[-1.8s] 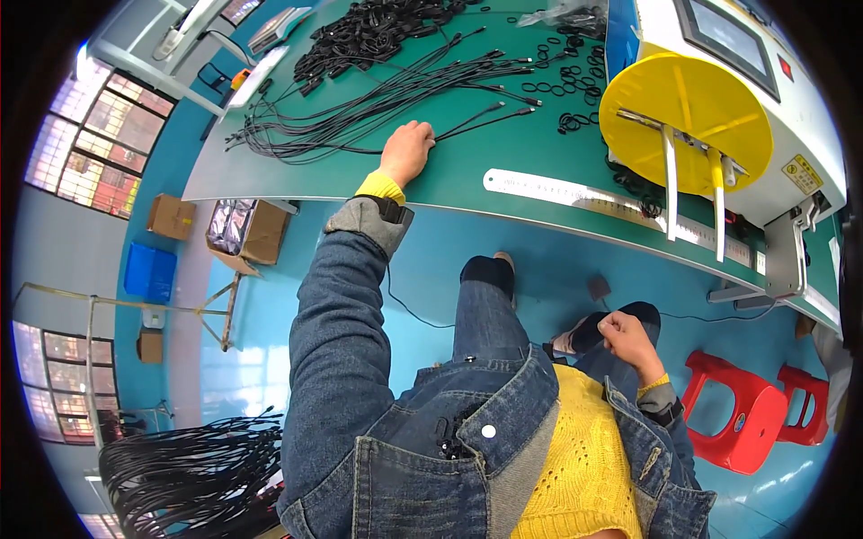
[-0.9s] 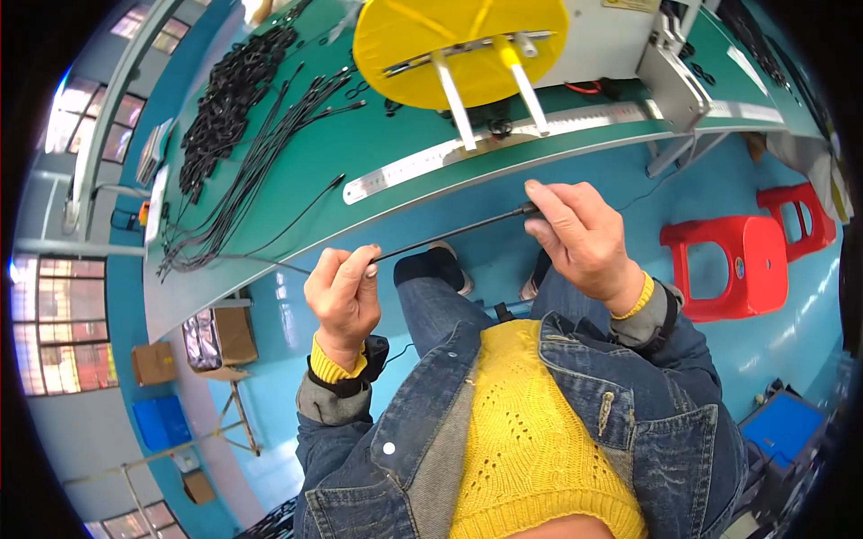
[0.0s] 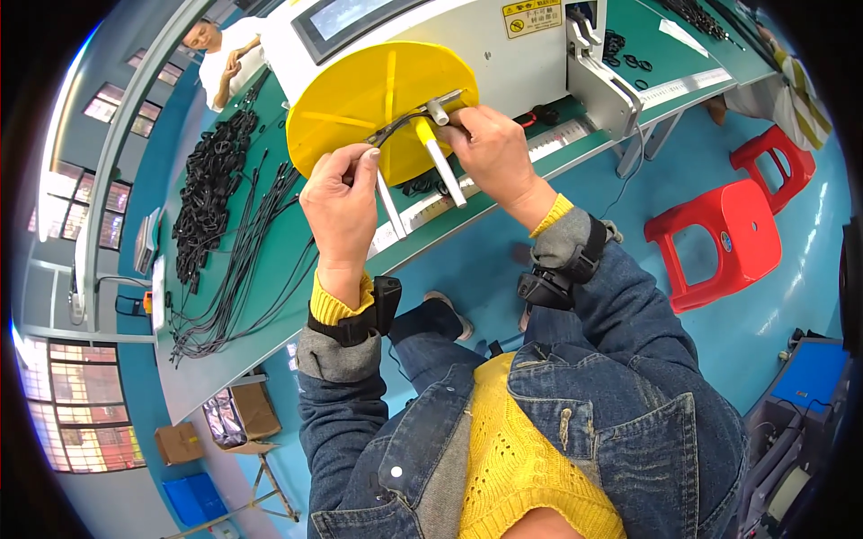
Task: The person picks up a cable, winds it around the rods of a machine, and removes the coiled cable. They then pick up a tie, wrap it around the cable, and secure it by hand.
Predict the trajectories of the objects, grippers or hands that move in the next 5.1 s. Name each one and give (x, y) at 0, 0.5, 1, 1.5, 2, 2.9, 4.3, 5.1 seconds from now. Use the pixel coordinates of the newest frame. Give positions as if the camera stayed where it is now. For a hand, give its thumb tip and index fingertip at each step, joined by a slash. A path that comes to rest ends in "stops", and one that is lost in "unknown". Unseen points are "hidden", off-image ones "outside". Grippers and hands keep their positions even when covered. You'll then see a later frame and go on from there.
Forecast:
black cable: (353, 164) (347, 191) (385, 177) (414, 184) (422, 168) (430, 173) (490, 317) (482, 318)
left hand: (371, 157)/(368, 153) (357, 185)/(353, 174) (362, 207)/(351, 188) (388, 218)/(374, 188) (403, 195)/(370, 156) (422, 198)/(408, 186) (518, 317)/(506, 329) (500, 333)/(500, 341)
right hand: (451, 131)/(456, 126) (526, 214)/(527, 211) unknown

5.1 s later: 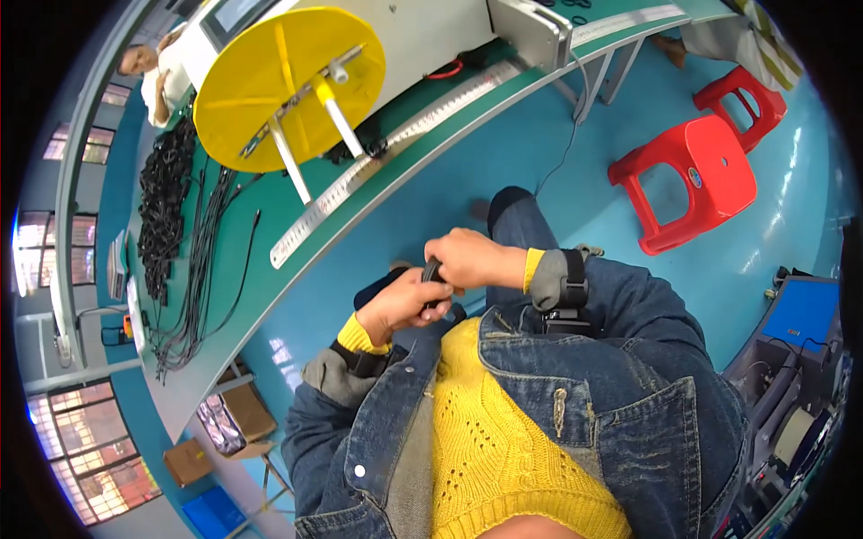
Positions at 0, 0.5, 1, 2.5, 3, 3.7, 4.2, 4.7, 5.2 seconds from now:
black cable: (431, 276) (420, 268) (394, 248) (422, 261) (375, 293) hidden hidden hidden hidden
black cable: (235, 305) (235, 305) (235, 305) (235, 305) (235, 305) (226, 313) (260, 321) (234, 176) (257, 128)
left hand: (452, 289)/(453, 298) (444, 277)/(441, 286) (422, 242)/(425, 249) (442, 275)/(432, 255) (374, 278)/(393, 283) (254, 251)/(245, 249) (340, 267)/(340, 257) (297, 157)/(297, 150) (286, 117)/(287, 115)
right hand: (445, 271)/(439, 266) (436, 258)/(423, 244) (437, 104)/(442, 100) (417, 262)/(419, 238) (435, 249)/(449, 255) (460, 261)/(470, 266) (436, 220)/(422, 184) (396, 122)/(382, 101) (359, 88)/(369, 85)

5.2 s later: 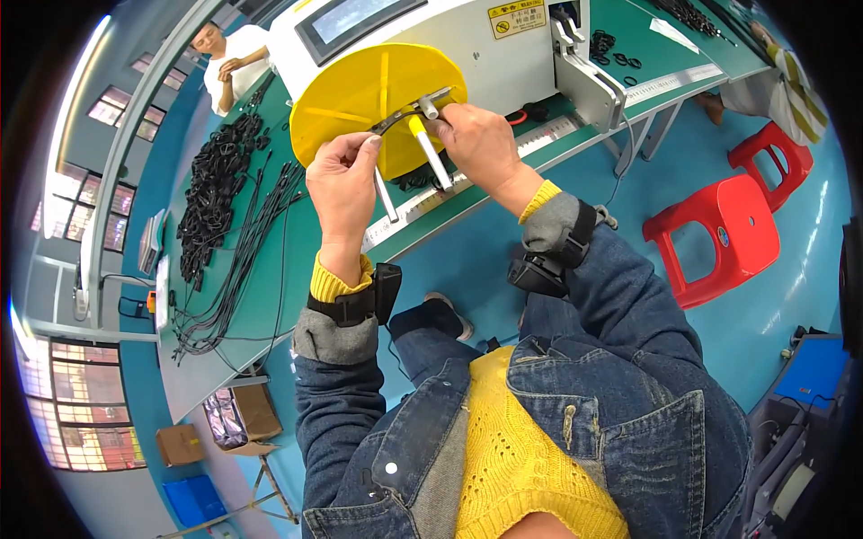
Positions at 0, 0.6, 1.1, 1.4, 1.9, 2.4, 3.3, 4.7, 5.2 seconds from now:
black cable: (357, 148) (343, 189) (395, 175) (403, 175) (413, 164) (414, 168) (469, 263) (472, 306) (440, 288)
left hand: (371, 142)/(371, 140) (350, 182)/(343, 173) (363, 213)/(356, 193) (382, 214)/(370, 183) (402, 188)/(367, 154) (403, 187)/(381, 155) (467, 274)/(453, 265) (490, 313)/(491, 324) (461, 291)/(463, 296)
right hand: (437, 128)/(446, 127) (524, 238)/(529, 239) (527, 250)/(531, 251) (517, 247)/(521, 247) (420, 200)/(446, 108) (412, 210)/(428, 134) (474, 258)/(482, 242) (481, 301)/(475, 292) (459, 220)/(456, 210)

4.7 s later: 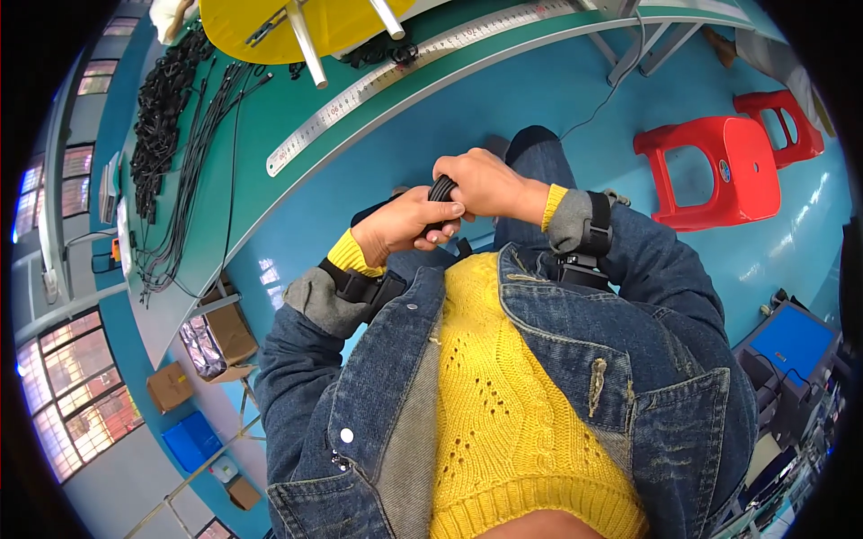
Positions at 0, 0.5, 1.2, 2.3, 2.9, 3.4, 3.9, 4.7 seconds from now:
black cable: (441, 197) (403, 176) (376, 59) (351, 74) (314, 93) (337, 125) (392, 139) (370, 144)
black tie: hidden hidden (421, 51) (440, 44) (413, 55) (379, 112) (434, 135) (443, 157)
left hand: (463, 206)/(465, 220) (428, 179)/(431, 184) (404, 59)/(397, 59) (381, 71)/(373, 72) (327, 90)/(320, 85) (375, 118)/(365, 117) (431, 145)/(421, 145) (408, 138)/(395, 138)
right hand: (453, 191)/(446, 182) (427, 96)/(424, 84) (426, 34)/(429, 40) (433, 14)/(437, 30) (420, 46)/(422, 59) (386, 95)/(391, 102) (431, 106)/(433, 130) (460, 160)/(451, 167)

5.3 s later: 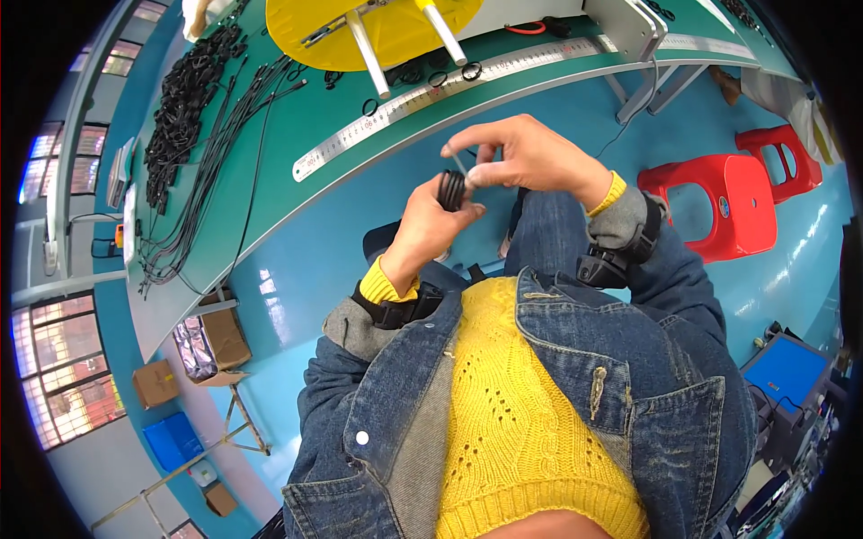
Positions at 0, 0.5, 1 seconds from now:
black cable: (452, 191) (427, 198) (446, 224)
left hand: (479, 208)/(467, 200) (442, 211)/(462, 194) (442, 205)/(469, 218)
right hand: (473, 179)/(456, 152) (466, 180)/(461, 179) (418, 192)/(447, 188)

